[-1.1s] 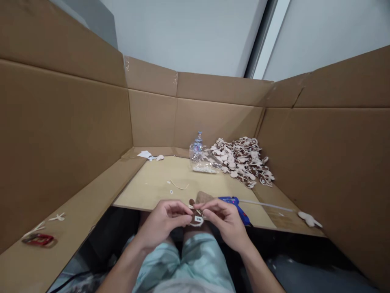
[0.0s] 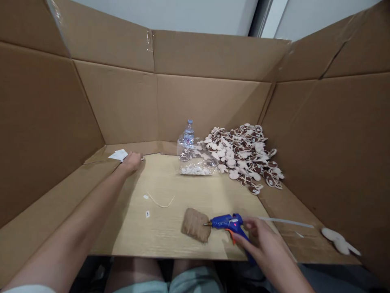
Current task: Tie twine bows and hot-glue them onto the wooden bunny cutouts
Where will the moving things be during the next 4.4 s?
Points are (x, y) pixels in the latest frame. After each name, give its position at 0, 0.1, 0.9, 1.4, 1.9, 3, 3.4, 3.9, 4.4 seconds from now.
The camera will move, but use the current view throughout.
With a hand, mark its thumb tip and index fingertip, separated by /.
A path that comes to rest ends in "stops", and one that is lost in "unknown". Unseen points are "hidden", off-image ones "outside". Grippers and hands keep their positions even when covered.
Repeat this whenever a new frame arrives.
brown bunny cutout with twine bow: (141, 158) (143, 158) (137, 162) (132, 254) (142, 291) outside outside outside (89, 273)
blue hot glue gun: (232, 225) (232, 224) (235, 217) (236, 236) (222, 278) (228, 281) (229, 274) (231, 247) (220, 239)
left hand: (145, 161)/(144, 157) (146, 161)/(144, 157) (145, 162)/(143, 163) (154, 237)/(143, 236) (153, 259)/(156, 246) (152, 277)/(148, 271) (152, 276)/(147, 268) (153, 290)/(146, 274) (104, 261)/(96, 251)
right hand: (238, 230)/(241, 224) (239, 238)/(239, 225) (234, 233)/(236, 209) (231, 247)/(234, 226) (214, 286)/(218, 252) (227, 288)/(229, 249) (229, 281)/(231, 246) (225, 253)/(229, 237) (218, 234)/(226, 222)

